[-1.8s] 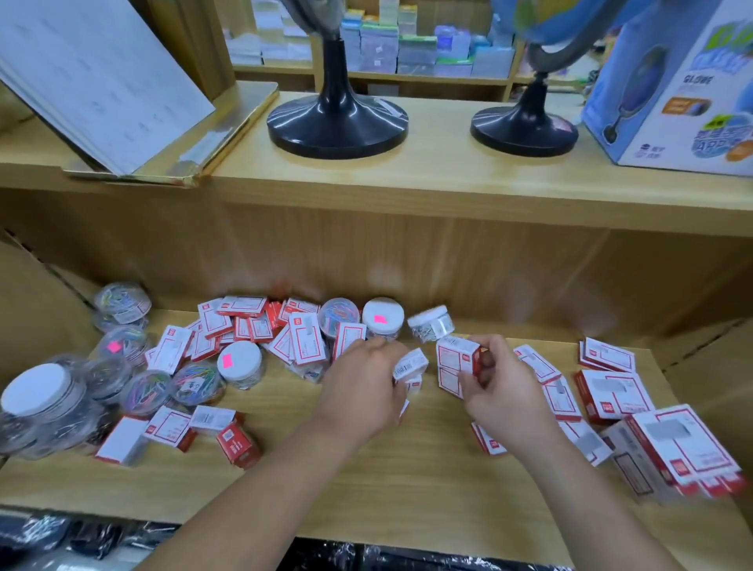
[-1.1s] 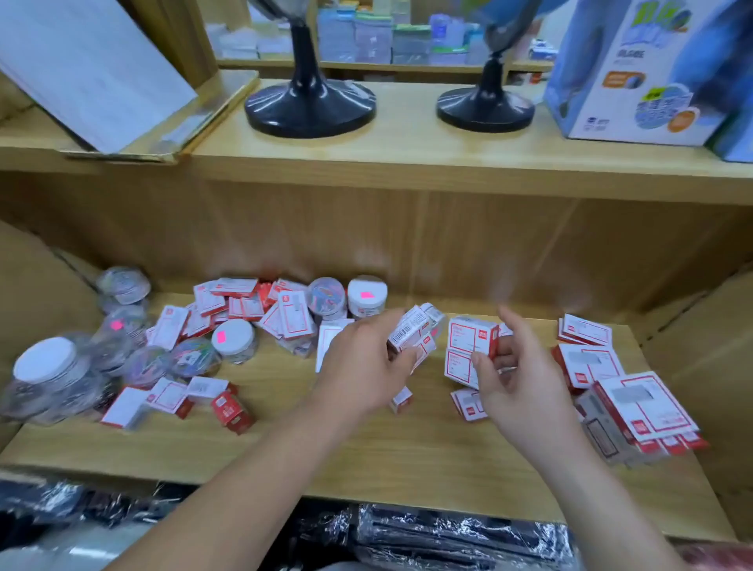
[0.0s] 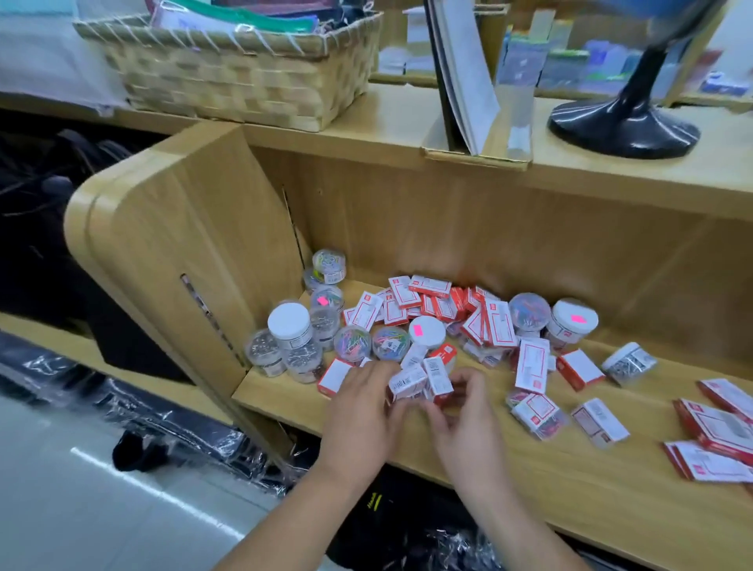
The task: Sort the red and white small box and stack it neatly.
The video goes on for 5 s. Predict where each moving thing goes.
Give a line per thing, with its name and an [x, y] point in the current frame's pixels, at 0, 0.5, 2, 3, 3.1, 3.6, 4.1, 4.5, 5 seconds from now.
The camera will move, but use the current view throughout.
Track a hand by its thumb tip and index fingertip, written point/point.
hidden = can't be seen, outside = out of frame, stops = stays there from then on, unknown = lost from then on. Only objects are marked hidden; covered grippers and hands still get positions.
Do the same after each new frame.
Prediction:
bunch of flat red and white boxes: hidden hidden [380, 281] [406, 274] [402, 253] [674, 387] outside outside hidden
flat red and white box: [429, 286] [429, 286] [429, 286] [456, 275] [471, 278] [728, 402] outside outside outside
left hand: [407, 403]/[403, 376] [442, 339]/[430, 317] [386, 296]/[377, 277] [416, 290]/[409, 263] [415, 268]/[402, 242] [684, 410]/[678, 372] outside [737, 438]/outside [558, 388]/[564, 371]
right hand: [425, 406]/[446, 382] [503, 353]/[511, 345] [438, 301]/[437, 268] [466, 280]/[452, 257] [480, 285]/[472, 256] [724, 412]/outside outside outside [621, 359]/[633, 332]

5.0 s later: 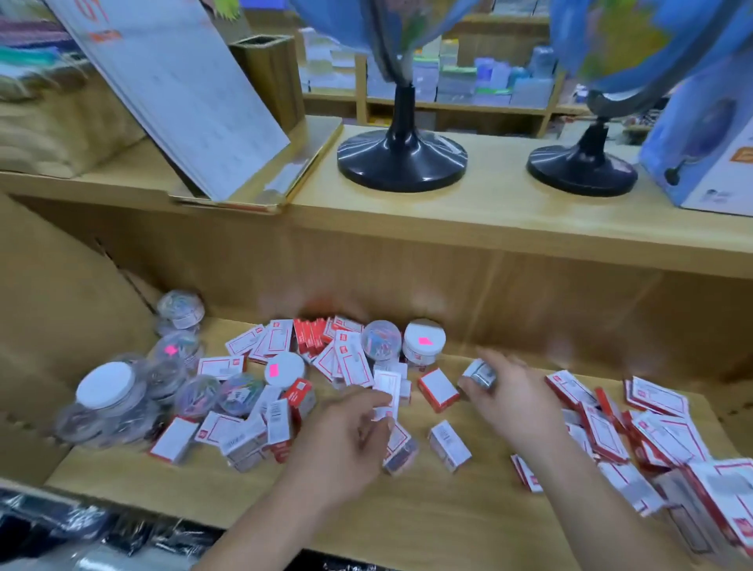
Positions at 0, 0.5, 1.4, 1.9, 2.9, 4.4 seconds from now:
white-lidded jar with pink sticker: [424, 341] [430, 341] [98, 364] [78, 372] [83, 376] [83, 376]
small white-lidded jar of metal pins: [480, 374] [485, 379] [197, 328] [154, 335] [163, 337] [163, 337]
flat white boxes with red border: [386, 392] [386, 392] [386, 392] [386, 392] [386, 392] [442, 388]
left hand: [386, 424]/[394, 403] [435, 355]/[423, 332] [106, 380]/[82, 347] [91, 395]/[67, 363] [271, 456]/[257, 408] [433, 383]/[440, 379]
right hand: [464, 377]/[478, 347] [466, 388]/[499, 362] [182, 346]/[204, 323] [148, 352]/[156, 331] [374, 418]/[383, 403] [447, 409]/[453, 361]

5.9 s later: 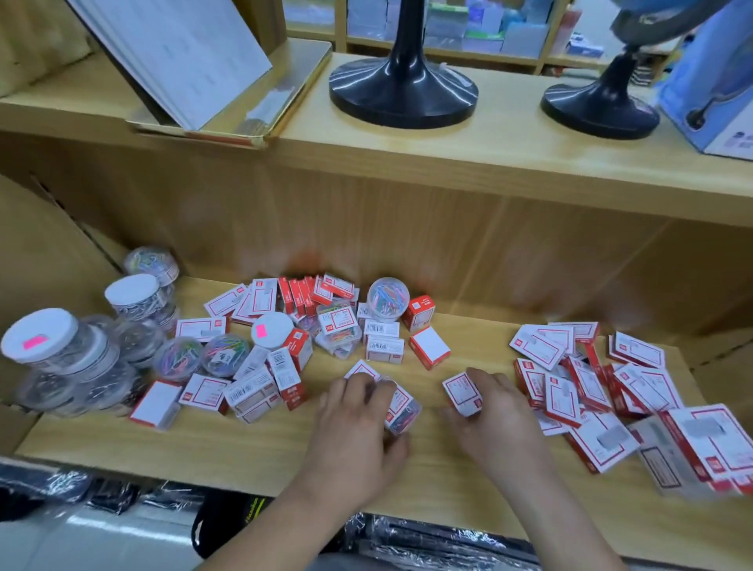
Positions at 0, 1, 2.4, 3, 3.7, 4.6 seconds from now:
pair of small red and white boxes: [251, 393] [251, 393] [251, 393] [251, 393] [260, 386] [234, 436]
pair of small red and white boxes: [286, 374] [286, 374] [286, 374] [286, 374] [312, 375] [293, 428]
clear clip case with red and white label: [398, 407] [223, 353] [181, 348] stops
small red and white barcode box: [464, 393] [295, 312] [420, 397] [188, 455] [169, 427] [169, 427]
left hand: [407, 441]/[392, 393] [201, 382]/[173, 356] [378, 418]/[393, 395] [193, 477]/[179, 453] [250, 418]/[237, 373] [232, 455]/[214, 423]
right hand: [445, 412]/[461, 377] [277, 332]/[280, 311] [413, 404]/[422, 392] [280, 429]/[272, 423] [317, 386]/[314, 342] [293, 424]/[290, 383]

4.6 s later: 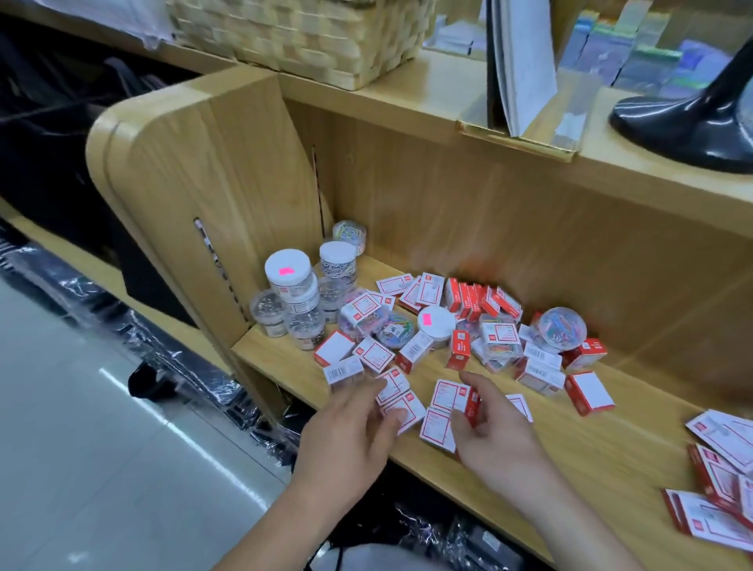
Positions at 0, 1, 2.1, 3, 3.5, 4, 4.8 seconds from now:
pair of small red and white boxes: [448, 414] [444, 395] [443, 386] stops
clear round tub of coloured paper clips: [561, 328] [561, 328] [561, 328] [552, 422] [555, 426] [566, 427] [546, 425]
flat red and white staple box: [519, 407] [498, 436] [676, 437] stops
small red box with white face: [589, 392] [589, 392] [588, 391] [608, 427] [590, 423] [525, 409] [453, 414]
left hand: [402, 415]/[390, 382] [438, 433]/[435, 392] [539, 375]/[550, 342] [570, 450]/[563, 385] [543, 445]/[541, 399] [530, 433]/[532, 389] [474, 421]/[478, 400]
right hand: [452, 411]/[453, 373] [499, 453]/[506, 429] [604, 410]/[616, 395] [608, 440]/[630, 427] [636, 415]/[616, 446] [574, 373]/[551, 402] [523, 448]/[540, 405]

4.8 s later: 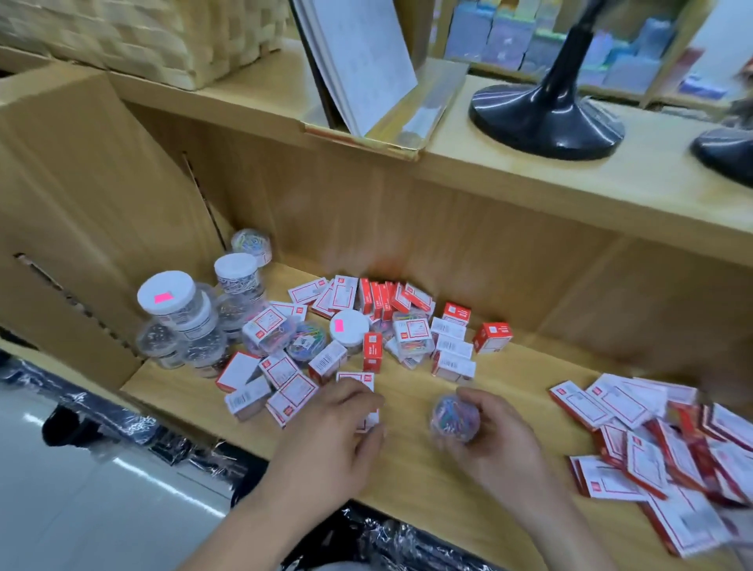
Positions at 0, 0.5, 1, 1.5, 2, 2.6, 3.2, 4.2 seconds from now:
clear round tub of coloured paper clips: [454, 419] [353, 325] [244, 303] [253, 298] stops
small red box with white face: [369, 420] [304, 387] [294, 390] stops
bunch of flat red and white boxes: [307, 291] [307, 291] [301, 291] [295, 292] [300, 296] [292, 286] [338, 270] [715, 413]
left hand: [382, 428]/[386, 406] [284, 368]/[290, 347] [204, 355]/[203, 336] [231, 338]/[236, 319] [241, 357]/[249, 334] [237, 358]/[245, 336] [295, 363]/[298, 340] [552, 459]/[555, 400]
right hand: [436, 445]/[449, 399] [348, 355]/[354, 311] [236, 326]/[245, 284] [297, 317]/[289, 303] [293, 311]/[293, 283] [294, 297]/[288, 270] [348, 276]/[341, 259] [713, 428]/[720, 425]

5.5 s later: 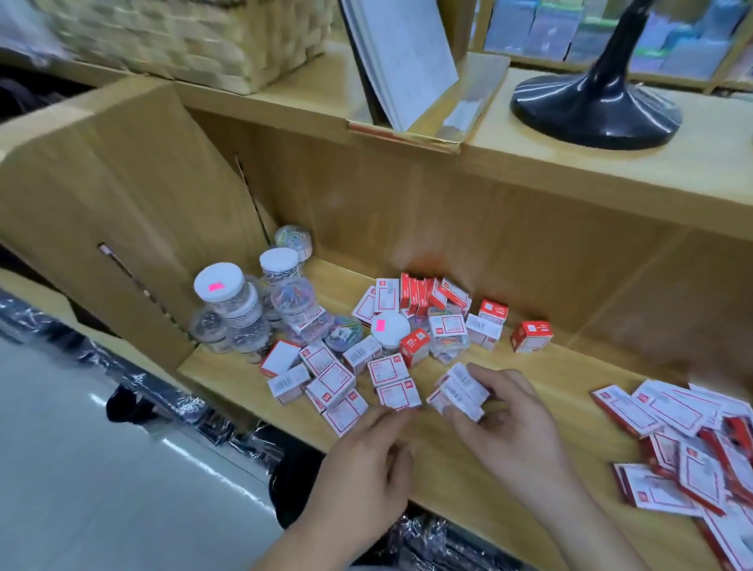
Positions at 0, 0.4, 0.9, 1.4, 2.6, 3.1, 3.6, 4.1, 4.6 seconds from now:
small red and white barcode box: [288, 383] [288, 383] [294, 376] [298, 341] [309, 347] [309, 347] hidden hidden hidden
pair of small barcode boxes: [460, 392] [336, 402] [248, 388] [262, 348] stops
clear clip case with red and white label: [447, 328] [447, 328] [447, 328] [447, 328] [519, 406] [543, 397] [357, 289] hidden hidden
clear clip case with red and white label: hidden hidden hidden [432, 355] [460, 353] [489, 366] [294, 318] stops
left hand: [411, 452]/[425, 402] [335, 436]/[323, 374] [266, 410]/[236, 390] [263, 371]/[246, 346] [460, 373]/[451, 346] [483, 394]/[485, 355] [297, 342]/[280, 314] [292, 338]/[292, 313] [433, 312]/[416, 282]
right hand: [447, 414]/[459, 373] [336, 432]/[333, 373] [287, 389]/[294, 334] [283, 349]/[305, 311] [522, 440]/[514, 387] [523, 414]/[537, 387] [351, 304]/[361, 287] [374, 263]/[368, 257] [478, 336]/[479, 307]

